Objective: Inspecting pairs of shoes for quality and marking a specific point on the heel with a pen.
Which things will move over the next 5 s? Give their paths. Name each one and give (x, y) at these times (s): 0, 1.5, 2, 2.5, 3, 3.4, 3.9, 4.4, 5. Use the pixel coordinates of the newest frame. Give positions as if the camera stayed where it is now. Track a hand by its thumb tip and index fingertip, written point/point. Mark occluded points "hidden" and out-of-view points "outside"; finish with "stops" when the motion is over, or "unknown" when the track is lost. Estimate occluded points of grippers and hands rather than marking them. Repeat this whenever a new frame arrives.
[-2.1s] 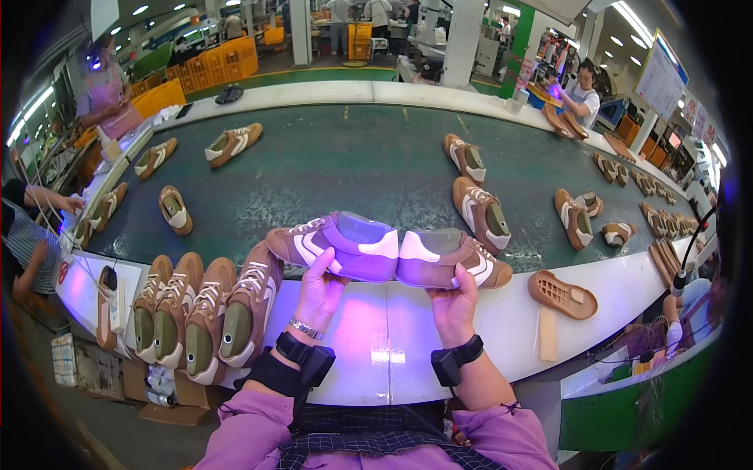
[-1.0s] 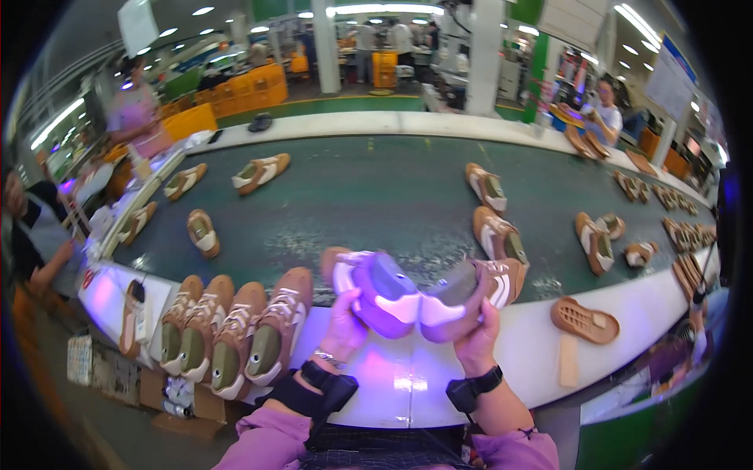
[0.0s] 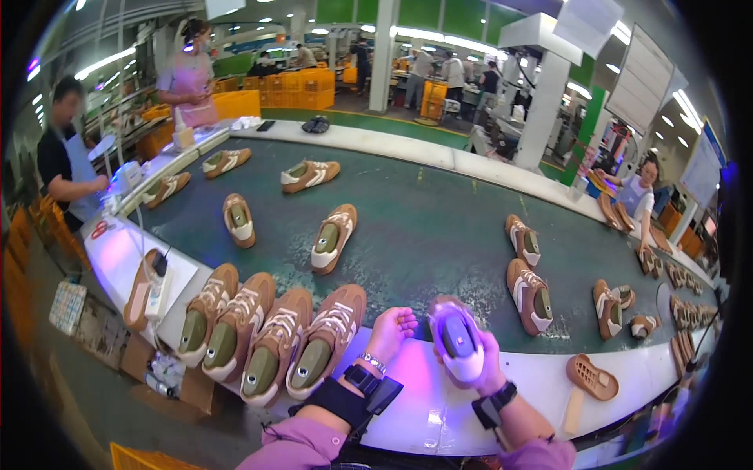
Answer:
brown sneaker with white stripes: (456, 341) (371, 198) stops
brown sneaker with white stripes: (529, 296) (431, 311) (408, 313) (406, 310) (426, 313) (422, 317) (415, 332) (436, 318) (430, 313)
brown sneaker with white stripes: (522, 239) (522, 239) (515, 234) (512, 283) (504, 331) (481, 326) (479, 340) (501, 344) (529, 337)
left hand: (404, 309)/(411, 312) (402, 306)/(417, 304) (385, 313)/(401, 310) (393, 304)/(409, 296) (401, 325)/(431, 311) (401, 333)/(424, 314) (406, 346)/(421, 331) (416, 320)/(439, 314) (425, 314)/(430, 308)
right hand: (477, 329)/(447, 324) (474, 298)/(461, 308) (517, 247)/(528, 245) (514, 291)/(515, 291) (525, 371)/(500, 334) (483, 378)/(496, 323) (494, 370)/(495, 334) (519, 346)/(499, 336) (534, 344)/(525, 329)

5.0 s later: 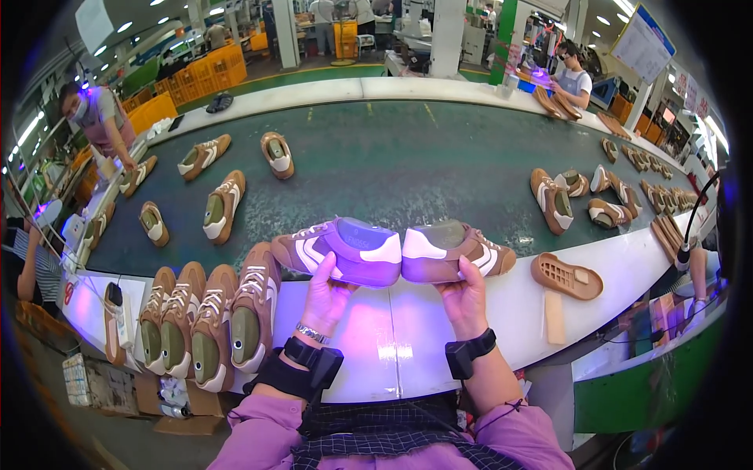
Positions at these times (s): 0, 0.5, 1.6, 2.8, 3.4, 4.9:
brown sneaker with white stripes: (339, 251) (335, 253) (337, 249) (316, 248) (182, 229) (182, 229)
brown sneaker with white stripes: (456, 253) (456, 256) (458, 257) (447, 273) (416, 274) (384, 260)
left hand: (331, 254)/(341, 247) (331, 252)/(342, 245) (334, 251)/(345, 242) (310, 239)/(335, 227) (356, 256)/(366, 262) (374, 267)/(382, 268)
right hand: (464, 259)/(454, 244) (466, 264)/(457, 247) (467, 265)/(458, 250) (474, 268)/(454, 254) (433, 268)/(420, 254) (425, 288)/(418, 279)

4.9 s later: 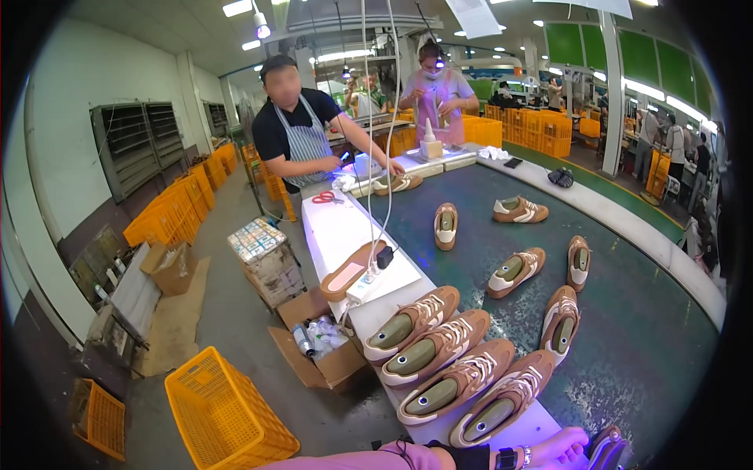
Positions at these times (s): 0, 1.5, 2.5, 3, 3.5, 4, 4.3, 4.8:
brown sneaker with white stripes: (560, 322) (560, 322) (560, 322) (560, 322) (560, 322) (533, 305) stops
brown sneaker with white stripes: (607, 450) (605, 452) (600, 459) (621, 408) (593, 268) stops
left hand: (583, 441)/(585, 446) (584, 443)/(585, 448) (586, 435)/(581, 439) (583, 421)/(584, 430) (567, 417)/(571, 426) (565, 407)/(571, 417) (568, 404)/(575, 422) (562, 396)/(565, 411)
right hand: outside outside/(603, 469) (616, 467)/(601, 452) (644, 416)/(622, 408) (551, 326)/(571, 318) (542, 320)/(534, 311) (593, 380)/(595, 377) unknown

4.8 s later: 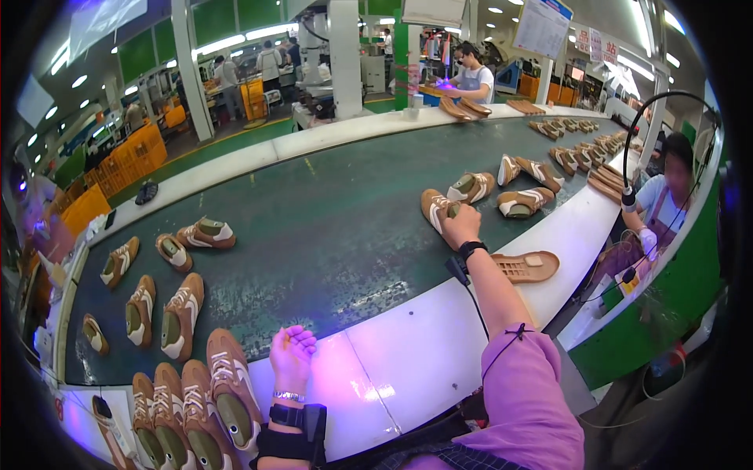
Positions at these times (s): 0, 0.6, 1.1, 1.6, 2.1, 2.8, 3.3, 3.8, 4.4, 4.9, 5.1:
brown sneaker with white stripes: (440, 214) (430, 236) (304, 336) (317, 330) (313, 325) (308, 335) (291, 346) (308, 342) (334, 332) (296, 314) (301, 310)
brown sneaker with white stripes: (472, 188) (472, 188) (472, 188) (471, 187) (465, 188) (444, 199) (387, 292) (363, 309) (380, 309) (400, 273) (411, 274)
left hand: (279, 328)/(297, 329) (290, 325)/(300, 326) (265, 333)/(288, 315) (282, 341)/(296, 323) (287, 338)/(304, 326) (281, 328)/(299, 311) (273, 351)/(309, 311) (290, 362)/(316, 322) (309, 320)/(331, 308) (272, 319)/(285, 302) (278, 320)/(289, 304)
right hand: (447, 220)/(457, 214) (426, 244)/(429, 247) (349, 319)/(339, 324) (447, 182)/(469, 183) (453, 187)/(477, 193) (458, 214)/(447, 205) (431, 316)/(393, 282) (400, 353)/(379, 290) (418, 312)/(386, 287) (409, 273)/(396, 261) (414, 279)/(404, 267)

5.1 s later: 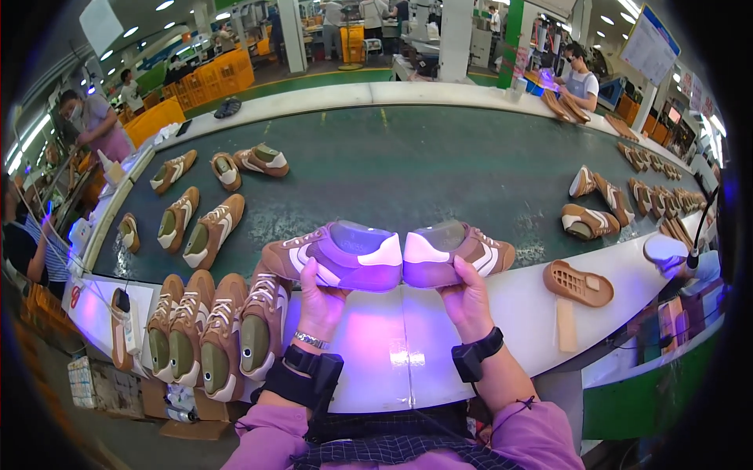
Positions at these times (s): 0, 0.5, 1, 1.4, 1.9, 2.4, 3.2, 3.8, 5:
brown sneaker with white stripes: (334, 256) (339, 253) (338, 255) (339, 254) (333, 258) (332, 260) (293, 347) (270, 356) (270, 356)
brown sneaker with white stripes: (458, 255) (461, 254) (459, 256) (458, 256) (461, 259) (463, 259) (386, 315) (382, 318) (372, 354)
left hand: (311, 259)/(328, 246) (313, 256)/(331, 245) (314, 255)/(332, 245) (315, 254)/(332, 244) (310, 257)/(329, 248) (307, 260)/(326, 249) (290, 322)/(326, 308) (182, 377)/(198, 372) (241, 332)/(241, 310)
right hand: (459, 261)/(454, 245) (463, 260)/(455, 247) (463, 261)/(455, 247) (462, 262)/(454, 248) (457, 267)/(450, 252) (455, 269)/(449, 253) (422, 294)/(395, 293) (422, 294)/(393, 293) (377, 321)/(354, 316)

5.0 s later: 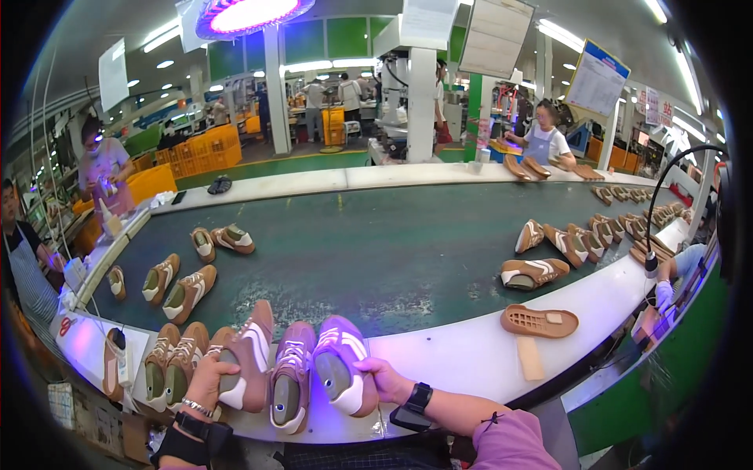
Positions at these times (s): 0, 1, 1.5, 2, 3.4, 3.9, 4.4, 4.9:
brown sneaker with white stripes: (345, 365) (393, 314) (394, 329) (416, 322) (419, 314) stops
brown sneaker with white stripes: (247, 356) (313, 305) (343, 331) (335, 327) (316, 320) (316, 321) stops
left hand: (237, 371)/(238, 355) (321, 357)/(296, 321) (327, 346)/(345, 330) (321, 337)/(340, 328) (312, 324)/(323, 319) stops
right hand: (355, 363)/(335, 362) (408, 330)/(382, 322) (415, 340)/(385, 329) (433, 318)/(414, 314) (428, 318)/(417, 311) (427, 319)/(416, 312) stops

